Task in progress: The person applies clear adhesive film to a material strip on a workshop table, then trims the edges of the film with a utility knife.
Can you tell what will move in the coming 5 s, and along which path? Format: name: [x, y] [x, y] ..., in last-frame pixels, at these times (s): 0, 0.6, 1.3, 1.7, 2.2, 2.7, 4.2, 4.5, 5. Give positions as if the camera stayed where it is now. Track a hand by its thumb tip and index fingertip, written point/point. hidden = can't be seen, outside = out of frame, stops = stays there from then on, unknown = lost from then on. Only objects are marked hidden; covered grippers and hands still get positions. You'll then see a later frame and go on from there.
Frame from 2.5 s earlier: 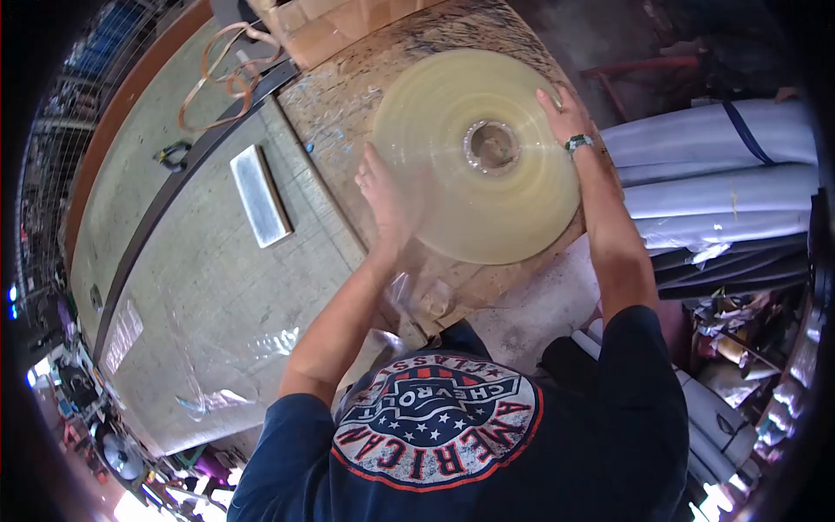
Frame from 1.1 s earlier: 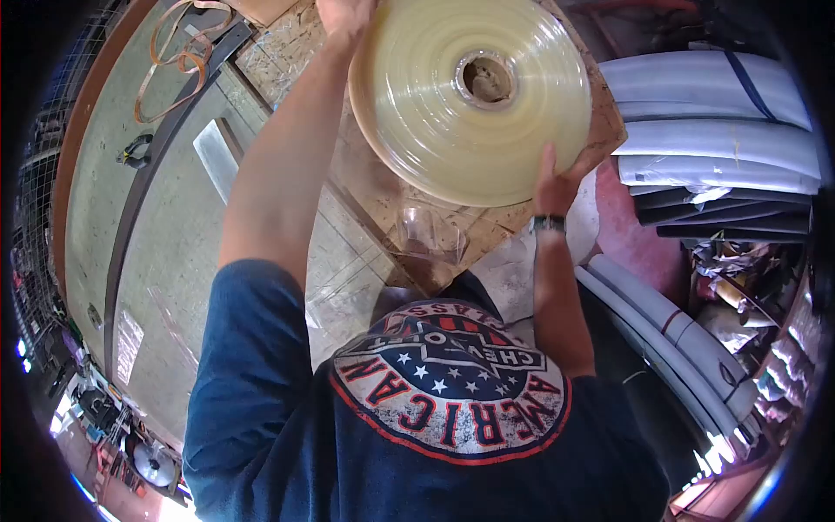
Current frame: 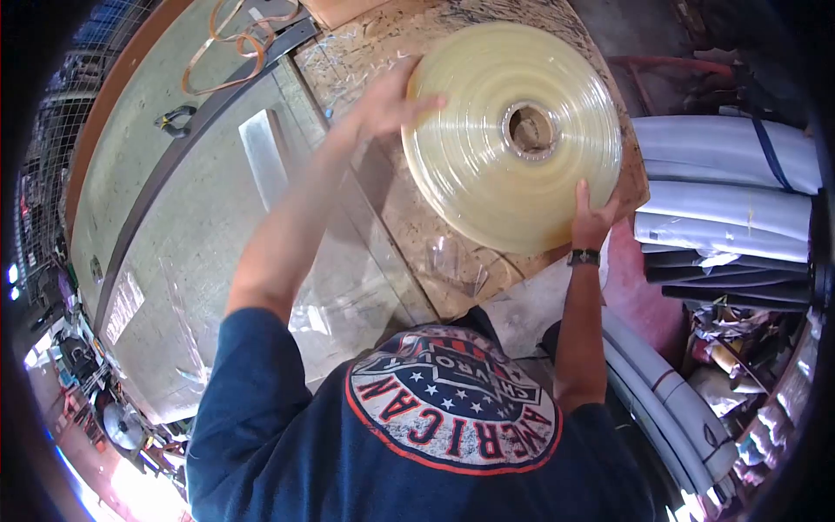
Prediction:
left hand: [443, 95]/[428, 60] [336, 290]/[337, 278] [427, 161]/[372, 121] [478, 83]/[450, 34] [456, 112]/[402, 76] [426, 188]/[399, 159] [421, 118]/[403, 96] [428, 232]/[415, 194] [422, 297]/[424, 289]
right hand: [583, 179]/[605, 179] [542, 216]/[580, 194] [604, 101]/[620, 94] [604, 147]/[615, 142] [610, 113]/[622, 108] [599, 141]/[613, 142] [628, 168]/[638, 160] [597, 113]/[621, 107] [600, 106]/[623, 102]

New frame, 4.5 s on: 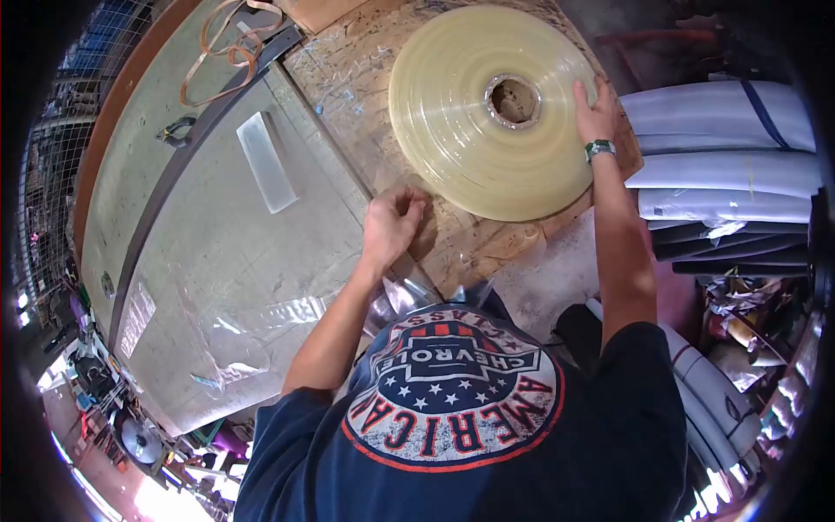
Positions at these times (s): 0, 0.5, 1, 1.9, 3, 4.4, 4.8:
blue utility knife: hidden hidden hidden hidden hidden [204, 387] [216, 368]
clear film strip: hidden hidden hidden hidden [376, 319] [185, 349] [184, 368]
left hand: [421, 211]/[406, 177] [421, 275]/[423, 267] [444, 114]/[397, 88] [415, 98]/[380, 80] [320, 320]/[326, 318] [227, 408]/[220, 404] [224, 413]/[218, 411]
right hand: [575, 82]/[599, 75] [578, 76]/[602, 70] [579, 77]/[597, 72] [574, 92]/[594, 83] [467, 255]/[498, 236] [203, 402]/[201, 393] [205, 384]/[200, 381]

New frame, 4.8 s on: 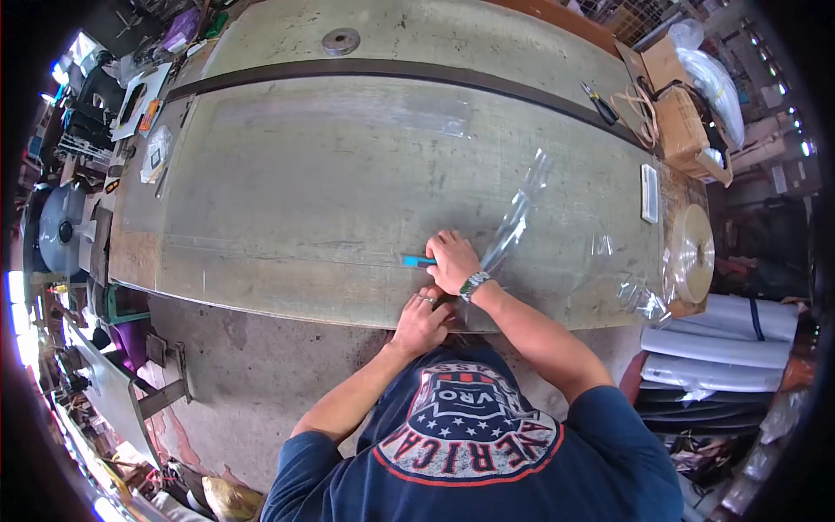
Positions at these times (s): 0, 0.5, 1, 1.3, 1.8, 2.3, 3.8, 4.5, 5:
blue utility knife: [424, 261] [391, 208] [404, 200] stops
clear film strip: [515, 222] [472, 243] [350, 270] [270, 300] [271, 314] [272, 338] [221, 285] [220, 277] [221, 278]
left hand: [448, 319]/[448, 310] [420, 288]/[416, 293] [312, 251]/[320, 247] [214, 244]/[234, 218] [269, 346]/[296, 310] [260, 333]/[296, 309] [156, 272]/[155, 269] stops
right hand: [431, 264]/[431, 254] [392, 193]/[394, 185] [380, 313]/[387, 305] [333, 326]/[334, 321] [290, 342]/[285, 336] [277, 345]/[280, 340] [352, 289]/[357, 290] [368, 286]/[374, 287] [372, 287]/[376, 288]

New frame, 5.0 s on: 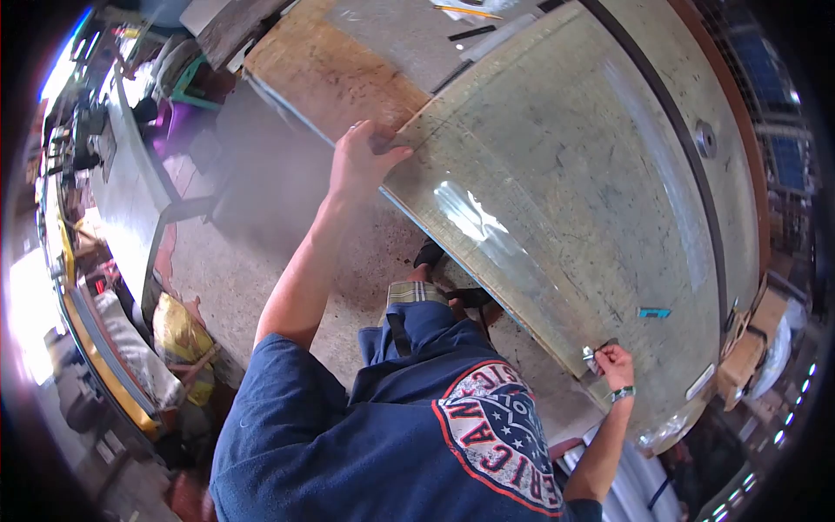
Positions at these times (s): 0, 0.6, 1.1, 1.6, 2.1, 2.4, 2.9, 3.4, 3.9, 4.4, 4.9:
blue utility knife: [654, 313] [654, 313] [654, 313] [654, 313] [654, 313] [654, 313] [648, 311] [677, 351] [616, 425] [594, 395] [594, 393]
clear film strip: [493, 241] [544, 296] [550, 311] [555, 317] [575, 331] [584, 336] [574, 335] [567, 321] [565, 312] [564, 304] [554, 300]
left hand: [405, 150]/[388, 137] [399, 142]/[387, 132] [392, 138]/[379, 129] [446, 146]/[418, 124] [601, 367]/[613, 367] stops
right hand: [598, 353]/[599, 355] [603, 361]/[606, 366] [604, 367]/[608, 372] [606, 365]/[614, 367] [607, 368]/[623, 365] [609, 374]/[633, 366] [659, 326]/[666, 316] [673, 342]/[673, 335] [626, 419]/[616, 415] [604, 394]/[606, 388] [604, 389]/[608, 379]

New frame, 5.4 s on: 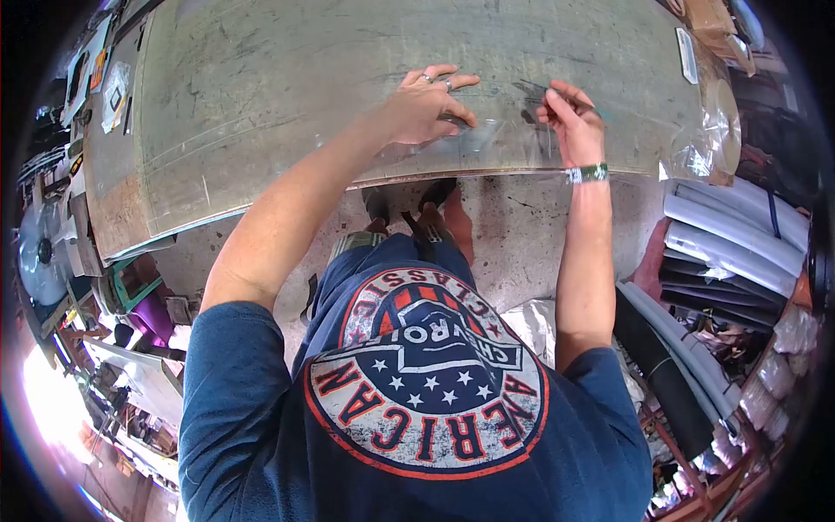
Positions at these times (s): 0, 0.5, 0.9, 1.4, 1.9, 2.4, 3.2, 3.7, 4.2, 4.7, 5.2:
blue utility knife: [564, 99] [568, 97] [600, 63] [555, 177] [493, 170] [487, 163] [483, 173] [553, 135] [530, 102] stops
clear film strip: [287, 149] [290, 148] [291, 145] [290, 144] [285, 146] [285, 147] [279, 150] [294, 141] [276, 136] outside outside
left hand: [454, 133]/[471, 125] [452, 131]/[469, 125] [453, 132]/[471, 124] [453, 134]/[470, 124] [452, 135]/[470, 125] [451, 134]/[470, 124] [449, 132]/[471, 124] [440, 124]/[461, 116] [395, 90]/[383, 91] [350, 10]/[361, 4] [185, 45]/[195, 53]
right hand: [553, 91]/[550, 89] [566, 98]/[576, 77] [607, 64]/[585, 57] [543, 154]/[527, 151] [481, 154]/[478, 145] [476, 145]/[473, 138] [469, 160]/[470, 158] [562, 122]/[526, 110] [498, 67]/[457, 73] outside outside

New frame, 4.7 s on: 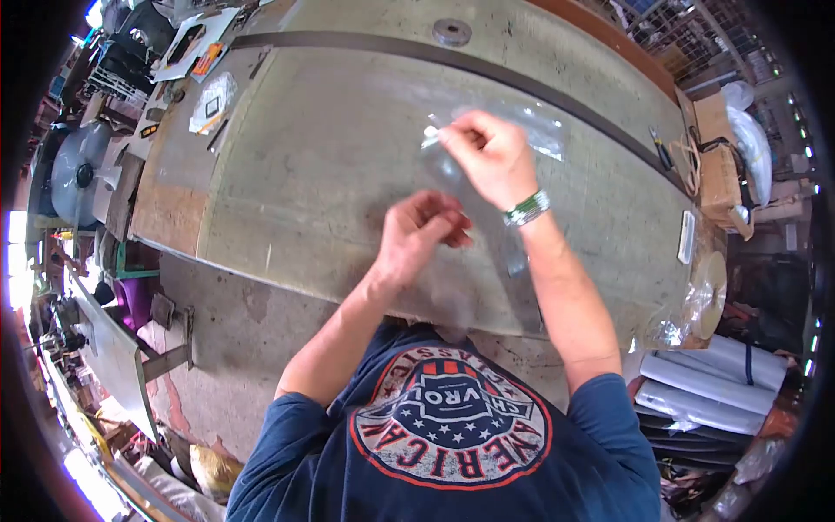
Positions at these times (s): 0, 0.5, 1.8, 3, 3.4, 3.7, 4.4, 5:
blue utility knife: [539, 285] [539, 285] [537, 279] [545, 292] [545, 292] [545, 292] [538, 286] [545, 171]
clear film strip: [446, 163] [452, 114] [459, 106] stops
clear film strip: hidden hidden hidden [637, 324] [649, 363] [676, 374] [475, 371] [422, 311]
left hand: [451, 212]/[457, 206] [308, 133]/[312, 144] [482, 268]/[489, 257] [616, 314]/[625, 295] [615, 313]/[623, 294] [655, 388]/[653, 373] [454, 392]/[450, 385] [422, 321]/[414, 313]
right hand: [447, 134]/[453, 137] [599, 88]/[600, 102] [538, 296]/[550, 290] [639, 339]/[648, 339] [628, 383]/[629, 381] [653, 391]/[653, 388] [559, 292]/[573, 283] [438, 327]/[434, 320]

